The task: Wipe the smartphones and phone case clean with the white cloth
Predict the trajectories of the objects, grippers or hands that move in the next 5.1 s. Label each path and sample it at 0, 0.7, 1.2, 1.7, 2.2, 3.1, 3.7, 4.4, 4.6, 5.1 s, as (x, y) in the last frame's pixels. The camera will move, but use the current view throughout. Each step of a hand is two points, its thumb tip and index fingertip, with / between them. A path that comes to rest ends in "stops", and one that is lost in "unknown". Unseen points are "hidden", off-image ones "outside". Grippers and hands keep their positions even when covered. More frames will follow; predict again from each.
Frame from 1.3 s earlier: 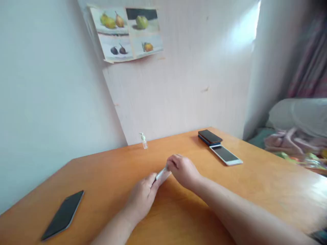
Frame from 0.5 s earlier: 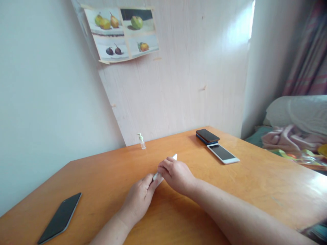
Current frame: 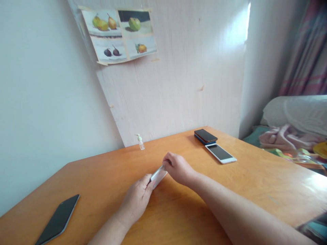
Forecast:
white smartphone: (158, 174) (159, 174) (159, 175) (159, 174) (160, 171) (153, 168) (154, 170) (158, 176) stops
small white cloth: (164, 165) (168, 164) (164, 166) (167, 163) (172, 158) (169, 161) (168, 166) (168, 167) (171, 165) (168, 167)
left hand: (154, 181)/(154, 186) (155, 182)/(156, 186) (155, 181)/(156, 186) (154, 181)/(155, 184) (152, 177)/(154, 179) (146, 173)/(148, 170) (154, 183)/(147, 173) (156, 190)/(151, 180) (157, 192)/(152, 181) (159, 193)/(152, 183)
right hand: (167, 162)/(165, 163) (169, 158)/(169, 163) (166, 161)/(167, 165) (168, 159)/(167, 162) (173, 154)/(172, 158) (168, 156)/(169, 160) (165, 162)/(169, 165) (171, 168)/(168, 168) (175, 167)/(170, 164) (170, 172)/(165, 169)

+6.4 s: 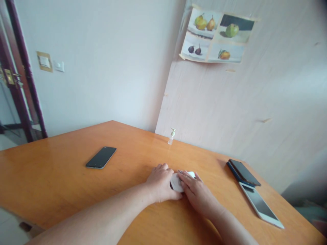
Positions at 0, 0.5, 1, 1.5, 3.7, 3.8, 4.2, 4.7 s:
white smartphone: (179, 181) (180, 181) (182, 181) (180, 175) hidden (185, 173) stops
small white cloth: (180, 178) (183, 180) (189, 181) (190, 174) (200, 170) (200, 170) (198, 170) (194, 172)
left hand: (181, 196)/(173, 182) (182, 198)/(172, 181) (182, 196)/(173, 180) (184, 182)/(172, 181) unknown
right hand: (184, 184)/(177, 175) (188, 185)/(179, 183) (193, 181)/(190, 182) (193, 175)/(193, 178) (199, 168)/(199, 172) (199, 169)/(199, 171) (198, 169)/(197, 171) (194, 170)/(192, 173)

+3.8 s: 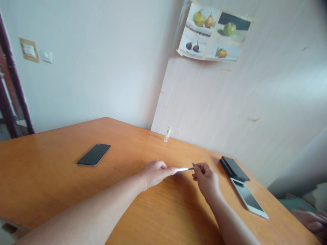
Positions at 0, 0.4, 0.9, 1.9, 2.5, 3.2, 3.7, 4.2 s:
white smartphone: (180, 170) (179, 169) (178, 170) (178, 176) (177, 177) (175, 176) (174, 177) (176, 180)
small white cloth: (194, 167) (193, 166) (189, 169) (186, 176) (182, 176) (178, 181) (177, 182) (181, 178)
left hand: (177, 170)/(166, 177) (178, 170)/(167, 177) (178, 173)/(167, 177) (173, 190)/(169, 175) (175, 193)/(170, 176) (177, 194)/(169, 180) (175, 191)/(169, 181) (172, 192)/(170, 179)
right hand: (194, 166)/(193, 168) (192, 166)/(192, 168) (189, 167)/(187, 170) (188, 178)/(183, 178) (184, 177)/(179, 175) (178, 180)/(177, 183) (178, 182)/(176, 184) (182, 179)/(179, 181)

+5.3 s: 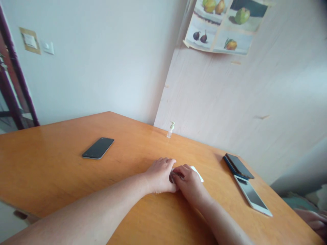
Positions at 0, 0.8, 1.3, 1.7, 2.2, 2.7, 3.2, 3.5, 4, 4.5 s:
white smartphone: (189, 171) (180, 178) (183, 177) (184, 177) (185, 177) (186, 178) (186, 178) (184, 176) stops
small white cloth: (172, 176) (181, 172) (185, 173) (192, 174) (196, 176) (197, 176) (198, 177) (183, 185) (184, 180) (186, 175)
left hand: (176, 186)/(176, 164) (180, 191)/(177, 160) (180, 192)/(177, 163) (180, 192)/(177, 166) (179, 192)/(176, 169) (181, 194)/(176, 175) (183, 195)/(176, 175) (182, 192)/(175, 176) (180, 191)/(174, 178) (177, 186)/(176, 176)
right hand: (178, 174)/(176, 174) (182, 170)/(181, 172) (187, 173)/(187, 176) (193, 174)/(193, 176) (198, 177)/(198, 179) (198, 178)/(199, 181) (197, 178)/(198, 181) (188, 182)/(187, 184) (188, 180)/(188, 180) (191, 178)/(189, 177)

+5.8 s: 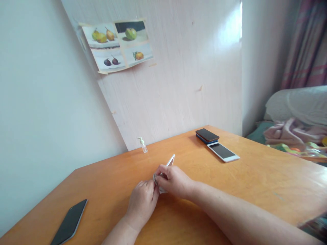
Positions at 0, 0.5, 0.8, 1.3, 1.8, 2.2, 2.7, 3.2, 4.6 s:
white smartphone: (166, 169) (167, 166) (163, 175) (162, 177) (164, 174) (162, 177) (161, 168) (160, 170) (164, 170)
small white cloth: (158, 182) (159, 178) (170, 164) (162, 173) (171, 162) (167, 166) (175, 157) (175, 159) (155, 179)
left hand: (156, 184)/(157, 190) (156, 184)/(157, 188) (158, 184)/(158, 188) (157, 184)/(157, 188) (158, 184)/(157, 189) (158, 183)/(157, 188) (152, 178)/(152, 186) (150, 176)/(152, 183) (154, 177)/(157, 186)
right hand: (159, 178)/(158, 178) (162, 174)/(160, 174) (170, 161)/(170, 163) (164, 169)/(163, 171) (170, 160)/(170, 162) (167, 164)/(167, 166) (174, 153)/(176, 157) (175, 157)/(174, 157) (160, 179)/(156, 180)

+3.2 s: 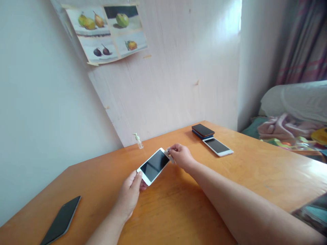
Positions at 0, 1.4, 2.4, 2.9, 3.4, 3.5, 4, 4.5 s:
small white cloth: (170, 154) (149, 175) (151, 167) (150, 185) (154, 188) (160, 175) (157, 179) (170, 158)
right hand: (170, 152)/(169, 153) (154, 174)/(150, 175) (155, 175)/(151, 177) (154, 177)/(153, 175) (159, 178)/(159, 177) (164, 171)/(164, 170) (162, 175)/(162, 174) (170, 157)/(169, 157)

